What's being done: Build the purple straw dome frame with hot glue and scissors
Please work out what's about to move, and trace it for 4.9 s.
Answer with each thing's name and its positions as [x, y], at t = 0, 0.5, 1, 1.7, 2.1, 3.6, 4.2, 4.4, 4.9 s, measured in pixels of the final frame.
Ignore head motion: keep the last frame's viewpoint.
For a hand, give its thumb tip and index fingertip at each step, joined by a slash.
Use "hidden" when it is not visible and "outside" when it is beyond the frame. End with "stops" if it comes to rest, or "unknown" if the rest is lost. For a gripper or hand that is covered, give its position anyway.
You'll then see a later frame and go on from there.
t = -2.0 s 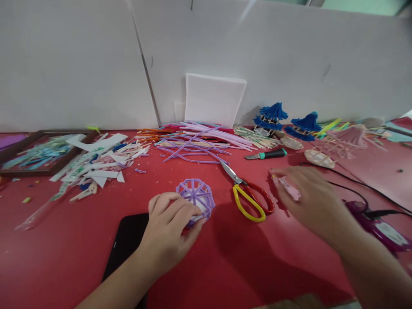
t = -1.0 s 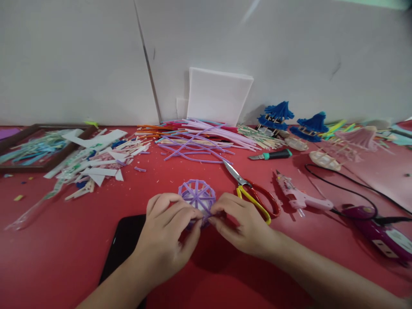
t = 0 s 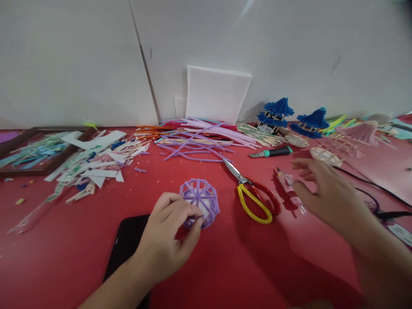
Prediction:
pink hot glue gun: [292, 190] [295, 191] [284, 246] [263, 250] [264, 247] [293, 202] [300, 208] stops
right hand: [293, 182]/[289, 167] [309, 194]/[300, 183] [271, 244]/[260, 228] [271, 247]/[261, 244] [266, 243]/[262, 247] [309, 201]/[292, 190] [215, 217]/[211, 219] stops

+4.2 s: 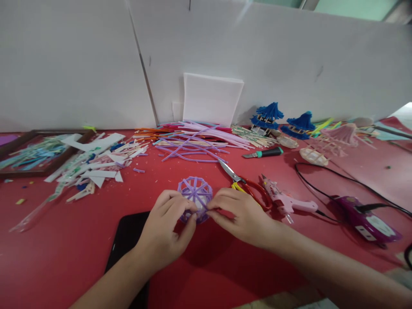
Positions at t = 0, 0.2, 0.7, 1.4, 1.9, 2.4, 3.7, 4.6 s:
pink hot glue gun: [285, 201] [285, 201] [285, 201] [285, 201] [285, 201] [285, 201] [285, 201] [278, 175]
left hand: [191, 212]/[197, 213] [192, 213]/[197, 215] [192, 213]/[198, 216] [192, 213]/[199, 217] [193, 213]/[199, 217] [197, 214]/[198, 218] [195, 210]/[203, 219] [196, 211]/[202, 217]
right hand: [210, 211]/[206, 213] [209, 211]/[206, 214] [210, 211]/[206, 214] [211, 212]/[204, 213] [214, 214]/[202, 220] [211, 214]/[204, 217] [213, 215]/[202, 216] [286, 185]/[270, 173]

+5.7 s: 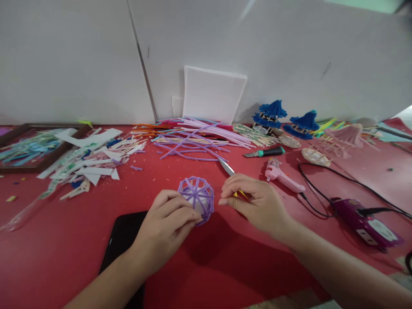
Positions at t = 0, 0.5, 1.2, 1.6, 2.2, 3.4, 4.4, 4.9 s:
purple straw dome frame: [196, 199] [199, 201] [200, 200] [204, 198] [208, 201] [208, 201] [202, 199] [200, 196]
long purple straw: hidden hidden hidden hidden hidden [170, 151] [197, 112] [235, 42]
left hand: [195, 214]/[202, 220] [193, 216]/[200, 223] [196, 215]/[202, 217] [206, 229]/[193, 203] [222, 245]/[218, 252] [223, 239]/[206, 178] [202, 213]/[187, 177] [198, 212]/[184, 176]
right hand: [218, 199]/[222, 203] [221, 193]/[229, 200] [215, 212]/[211, 213] [221, 212]/[224, 216] [231, 255]/[207, 235] [170, 151]/[169, 145] [179, 95]/[173, 97] [221, 38]/[216, 39]

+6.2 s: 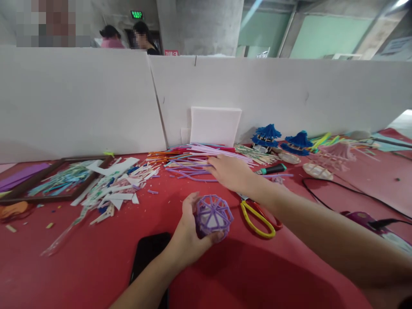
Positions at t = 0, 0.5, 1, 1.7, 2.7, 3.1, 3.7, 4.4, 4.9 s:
long purple straw: [264, 176] [269, 197] [275, 227] [261, 216] [272, 219] [271, 218] [263, 221] [258, 218] [254, 222]
left hand: [221, 233]/[198, 195] [221, 232]/[199, 196] [220, 229]/[203, 199] [217, 220]/[200, 198] [222, 234]/[210, 213] [215, 227]/[211, 219] [221, 235]/[214, 221] [213, 224]/[214, 225] [212, 223]/[213, 224]
right hand: [206, 169]/[209, 168] [240, 210]/[226, 206] [228, 225]/[219, 225] [237, 223]/[231, 221] [230, 225]/[223, 231] [227, 225]/[225, 229] [224, 227]/[223, 230] [230, 224]/[223, 222] [227, 226]/[227, 228]

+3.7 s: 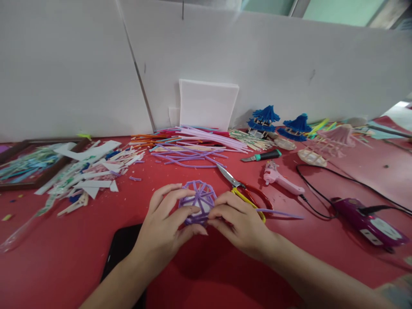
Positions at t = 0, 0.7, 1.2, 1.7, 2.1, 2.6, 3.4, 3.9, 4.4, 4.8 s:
long purple straw: [252, 211] [247, 208] [242, 213] [246, 210] [249, 209] [247, 203] [242, 213] [251, 211] stops
left hand: [205, 227]/[198, 212] [197, 215]/[198, 216] [196, 214]/[197, 214] [194, 212]/[197, 215] [194, 211]/[197, 216] [199, 217]/[199, 207] [188, 214]/[196, 200] [195, 214]/[202, 208] stops
right hand: [209, 218]/[207, 221] [216, 215]/[208, 213] [212, 218]/[212, 219] [213, 215]/[211, 210] [214, 215]/[214, 217] [219, 211]/[216, 206] [221, 223]/[220, 231] [217, 218]/[216, 224] [212, 215]/[210, 222] [209, 216]/[205, 220]

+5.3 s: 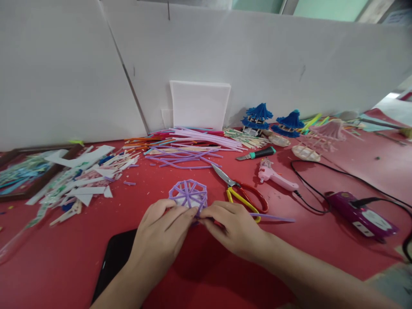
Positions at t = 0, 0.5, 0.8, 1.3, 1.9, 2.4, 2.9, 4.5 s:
pink hot glue gun: [275, 176] [275, 176] [275, 176] [271, 175] [295, 153] [274, 173] [253, 213] [256, 212]
long purple straw: [247, 215] [246, 216] [244, 217] [242, 213] [245, 218] [241, 213] [230, 219] [235, 220]
left hand: [189, 218]/[196, 211] [187, 217]/[198, 210] [188, 219]/[195, 212] [189, 219]/[194, 213] [187, 215]/[195, 212] [184, 213]/[186, 213] [187, 213]/[190, 216] [191, 218]/[193, 221]
right hand: [204, 219]/[198, 222] [205, 218]/[199, 219] [207, 219]/[200, 221] [267, 183]/[263, 179] [287, 175]/[299, 170] [265, 184]/[263, 178] [252, 216]/[241, 212] [256, 216]/[254, 216]

